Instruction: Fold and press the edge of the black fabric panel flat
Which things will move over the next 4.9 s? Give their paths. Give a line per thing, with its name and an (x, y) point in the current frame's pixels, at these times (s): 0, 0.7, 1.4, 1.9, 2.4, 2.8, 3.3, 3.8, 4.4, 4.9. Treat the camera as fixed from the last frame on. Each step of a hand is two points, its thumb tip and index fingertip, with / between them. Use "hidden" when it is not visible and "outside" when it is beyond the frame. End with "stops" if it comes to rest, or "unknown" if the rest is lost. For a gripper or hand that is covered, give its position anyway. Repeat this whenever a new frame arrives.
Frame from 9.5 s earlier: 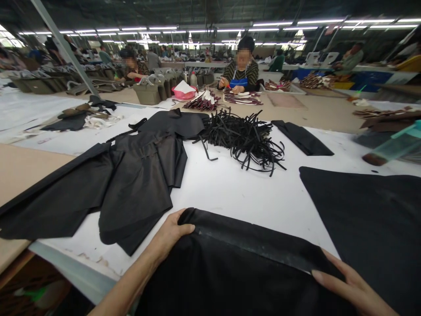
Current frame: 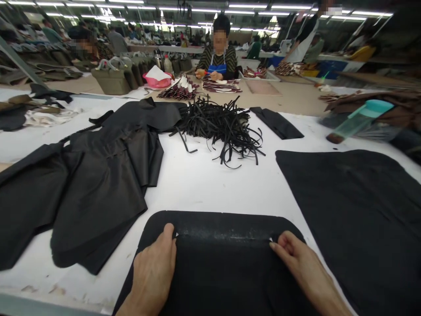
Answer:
left hand: (168, 239)/(172, 235) (228, 264)/(245, 248) (243, 259)/(253, 243) (216, 269)/(219, 244) (180, 260)/(193, 243) (159, 258)/(179, 242) (205, 260)/(225, 247) (207, 263)/(227, 251) (229, 290)/(226, 304) (182, 240)/(179, 253)
right hand: (275, 243)/(285, 255) (276, 246)/(283, 253) (282, 272)/(258, 245) (287, 271)/(261, 247) (286, 273)/(260, 245) (291, 273)/(262, 246) (259, 271)/(238, 243) (297, 270)/(276, 254) (260, 284)/(269, 304) (282, 247)/(287, 260)

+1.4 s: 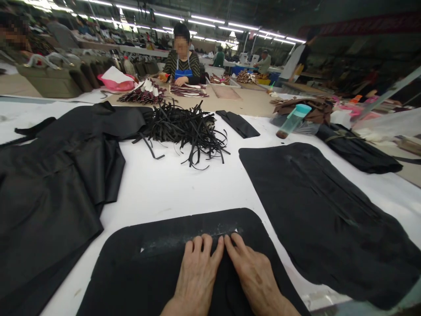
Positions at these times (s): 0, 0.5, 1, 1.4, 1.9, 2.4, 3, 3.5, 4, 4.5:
black fabric panel with slit: (192, 276) (196, 277) (194, 278) (193, 283) (193, 278) (195, 283) (193, 286) (192, 283) (192, 270) (191, 267)
left hand: (213, 257)/(222, 238) (187, 275)/(190, 248) (147, 277)/(163, 254) (121, 283)/(147, 258) (176, 269)/(196, 250) (176, 272)/(197, 253) (194, 292)/(192, 308) (145, 255)/(142, 270) (136, 243)/(138, 250) (135, 245)/(138, 249)
right hand: (247, 259)/(227, 239) (251, 257)/(229, 241) (251, 258)/(227, 239) (253, 257)/(230, 239) (228, 265)/(209, 243) (256, 253)/(239, 243) (225, 276)/(233, 293) (245, 236)/(250, 246) (240, 226)/(245, 236) (236, 226)/(243, 236)

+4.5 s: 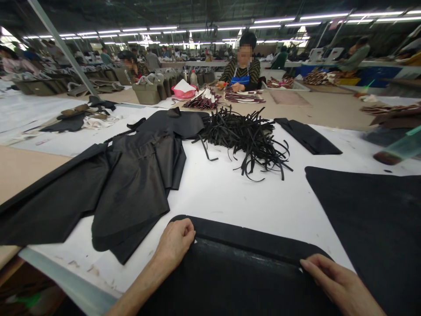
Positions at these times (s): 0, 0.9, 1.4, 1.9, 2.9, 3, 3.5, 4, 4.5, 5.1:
black fabric panel with slit: (240, 283) (242, 292) (241, 284) (244, 285) (243, 290) (244, 289) (244, 289) (243, 286) (241, 296) (242, 293)
left hand: (190, 233)/(192, 238) (190, 242)/(204, 241) unknown
right hand: (301, 262)/(310, 279) (304, 258)/(310, 274) (306, 262)/(310, 273) (307, 263)/(313, 274) (292, 282)/(271, 259) (292, 285)/(270, 260) (297, 285)/(279, 265) (318, 286)/(302, 276) (328, 290)/(298, 269) (266, 273)/(250, 254)

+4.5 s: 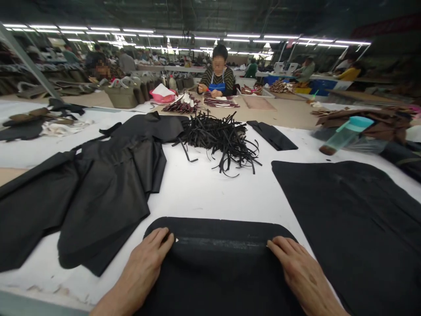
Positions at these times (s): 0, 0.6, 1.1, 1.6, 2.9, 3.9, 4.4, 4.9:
left hand: (154, 248)/(175, 236) (195, 249)/(212, 239) (219, 279)/(229, 269) (214, 287)/(230, 274) (218, 254)/(222, 261) (203, 246)/(208, 255) (200, 260)/(208, 257) (204, 266)/(217, 250)
right hand: (287, 257)/(266, 246) (241, 255)/(228, 242) (237, 230)/(230, 224) (243, 221)/(241, 226) (262, 258)/(252, 260) (225, 252)/(221, 257) (228, 259)/(220, 255) (235, 263)/(228, 259)

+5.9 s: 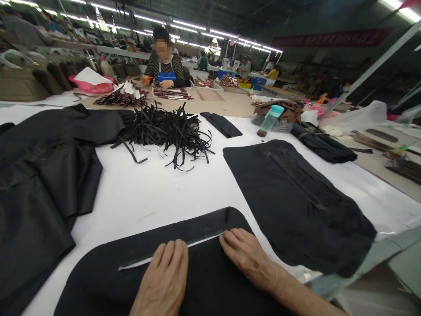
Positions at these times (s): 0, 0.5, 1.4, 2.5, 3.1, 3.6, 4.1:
black fabric panel with slit: (176, 281) (176, 277) (175, 279) (172, 293) (166, 291) (169, 287) (169, 284)
left hand: (174, 273)/(189, 249) (196, 258)/(216, 238) (196, 271)/(220, 234) (197, 265)/(211, 263) (137, 296)/(153, 293) (103, 284)/(126, 265) (100, 285)/(125, 268)
right hand: (229, 248)/(220, 242) (232, 229)/(227, 235) (226, 225)/(227, 230) (219, 230)/(217, 232) (199, 256)/(188, 251) (153, 263)/(136, 273) (143, 272)/(130, 277)

